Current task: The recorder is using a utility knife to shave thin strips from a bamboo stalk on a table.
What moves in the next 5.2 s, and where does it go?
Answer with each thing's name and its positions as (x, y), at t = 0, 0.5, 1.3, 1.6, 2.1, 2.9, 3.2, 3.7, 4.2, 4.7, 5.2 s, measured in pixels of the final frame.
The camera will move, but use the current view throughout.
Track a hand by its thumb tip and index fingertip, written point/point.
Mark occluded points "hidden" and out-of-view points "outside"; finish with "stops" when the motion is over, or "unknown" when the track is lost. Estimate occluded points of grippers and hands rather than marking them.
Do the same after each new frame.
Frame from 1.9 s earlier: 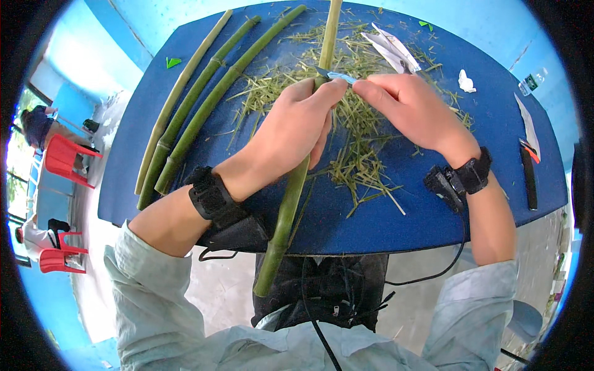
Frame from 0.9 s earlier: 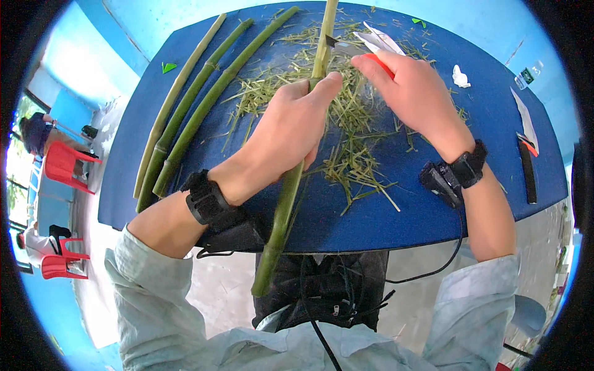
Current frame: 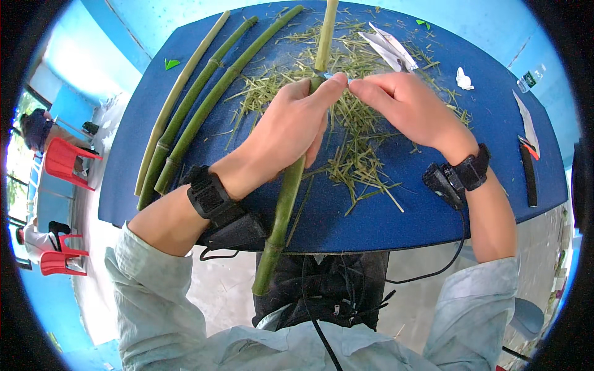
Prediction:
orange-handled utility knife: (362, 85) (360, 86) (372, 53) (361, 77) (359, 77) (367, 74) (373, 86) (370, 95) (367, 99) (366, 101) (359, 103)
left hand: (341, 78)/(321, 121) (340, 84)/(323, 122) (334, 81)/(324, 117) (326, 78)/(328, 105) (336, 75)/(323, 117) (331, 91)/(327, 96) (340, 91)/(342, 96) (334, 89)/(341, 91) (331, 87)/(341, 96) (340, 91)/(333, 109) (349, 94)/(320, 131)
right hand: (350, 87)/(377, 108) (352, 89)/(379, 108) (362, 63)/(372, 73) (352, 83)/(375, 97) (349, 81)/(368, 94) (358, 76)/(387, 102) (365, 72)/(388, 111) (365, 82)/(380, 124) (369, 87)/(375, 126) (364, 100)/(375, 123) (356, 110)/(372, 120)

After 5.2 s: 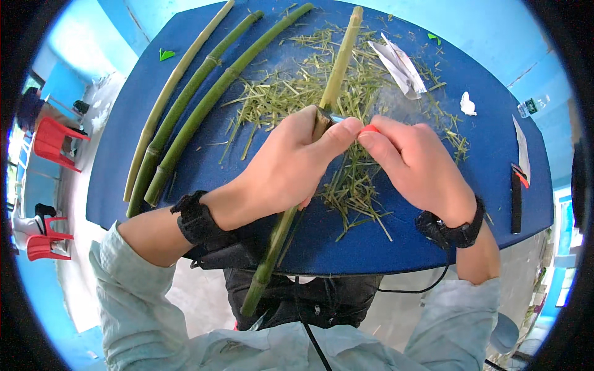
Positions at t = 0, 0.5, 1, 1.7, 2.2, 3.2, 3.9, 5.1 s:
orange-handled utility knife: (365, 129) (364, 125) (360, 113) (362, 121) (362, 117) (378, 89) (369, 123) (369, 124)
left hand: (358, 123)/(322, 155) (353, 118)/(327, 149) (346, 101)/(316, 149) (350, 106)/(313, 150) (345, 107)/(314, 146) (349, 101)/(315, 151) (356, 123)/(329, 150) (360, 121)/(329, 149)
right hand: (362, 138)/(375, 146) (357, 138)/(381, 139) (355, 129)/(380, 129) (362, 126)/(369, 140) (357, 127)/(372, 137) (367, 101)/(388, 109) (365, 127)/(383, 145) (366, 128)/(395, 145)

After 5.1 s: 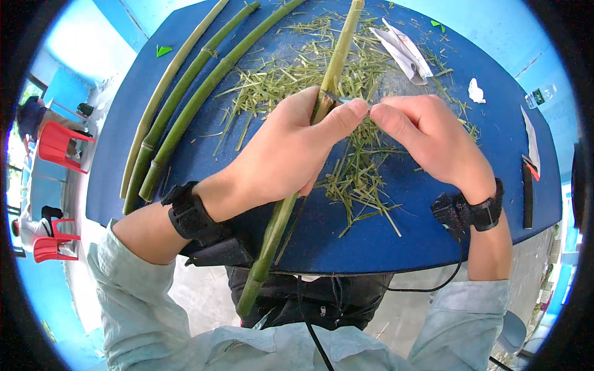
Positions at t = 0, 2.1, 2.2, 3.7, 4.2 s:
orange-handled utility knife: (371, 109) (365, 93) (366, 91) (401, 78) (371, 94)
left hand: (361, 104)/(328, 136) (341, 85)/(323, 122) (340, 85)/(326, 121) (328, 112)/(352, 103) (324, 104)/(337, 110)
right hand: (368, 111)/(401, 132) (356, 106)/(386, 111) (356, 105)/(386, 110) (394, 69)/(402, 111) (368, 102)/(385, 122)

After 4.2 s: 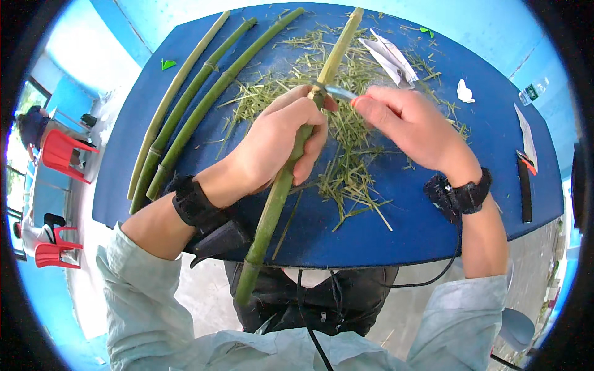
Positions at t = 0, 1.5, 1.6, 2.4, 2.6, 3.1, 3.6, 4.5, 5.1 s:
half-peeled green bamboo stalk: (296, 154) (309, 134) (314, 130) (335, 112) (349, 98) (332, 114) (339, 87) (334, 77) (330, 78)
orange-handled utility knife: (360, 99) (374, 49) (380, 52) (385, 75) (388, 83) (381, 51) (374, 49) (365, 46) (364, 55)
left hand: (316, 110)/(328, 116) (331, 100)/(336, 116) (341, 94)/(342, 112) (351, 76)/(356, 84) (363, 64)/(363, 91) (351, 27)/(361, 72) outside/(362, 27) (349, 38)/(350, 51) (351, 39)/(349, 56)
right hand: (357, 107)/(375, 125) (370, 52)/(373, 72) (374, 55)/(374, 70) (383, 79)/(387, 87) (385, 87)/(392, 98) (374, 54)/(375, 65) (368, 6)/(361, 31) (359, 45)/(361, 58) (359, 55)/(364, 70)

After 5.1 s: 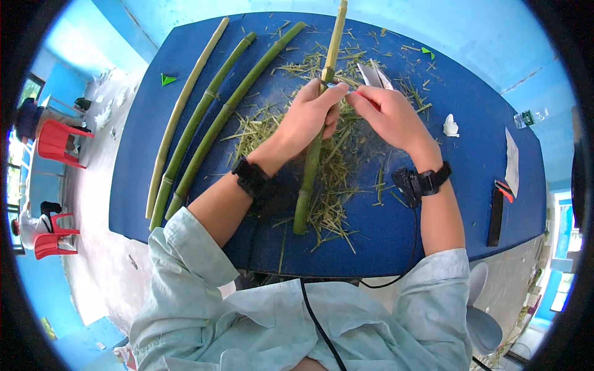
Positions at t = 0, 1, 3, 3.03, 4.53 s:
left hand: (344, 84)/(340, 97) (344, 87)/(338, 95) (344, 105)/(337, 103) (345, 103)/(337, 102) (347, 95)/(344, 113)
right hand: (350, 98)/(354, 106) (347, 100)/(353, 104) (352, 106)/(358, 109) (352, 106)/(358, 108) (344, 110)/(351, 111)

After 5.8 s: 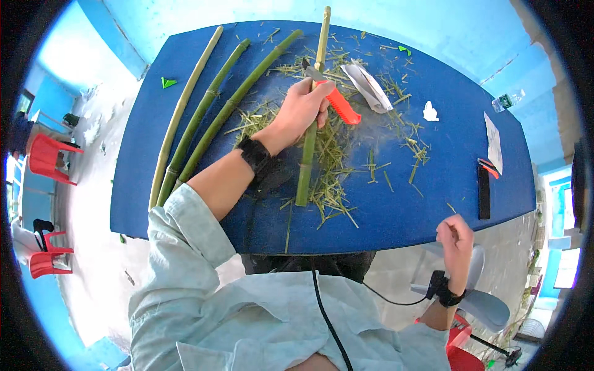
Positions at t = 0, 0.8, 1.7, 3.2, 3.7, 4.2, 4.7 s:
half-peeled green bamboo stalk: (314, 109) (309, 108) (307, 92) (318, 107) (316, 109) (312, 108) (307, 105)
orange-handled utility knife: (333, 95) (326, 91) (318, 100) (338, 94) (334, 97) (330, 96) (330, 89)
left hand: (330, 82)/(327, 94) (329, 84)/(324, 96) (322, 93)/(321, 104) (325, 83)/(322, 91) (330, 86)/(325, 93) (330, 88)/(324, 98) (321, 80)/(321, 92)
right hand: (436, 231)/(436, 233) (339, 293)/(336, 295) (303, 239)/(300, 244) (416, 261)/(411, 258) (498, 119)/(487, 127) (356, 66)/(351, 80) (331, 96)/(331, 82)

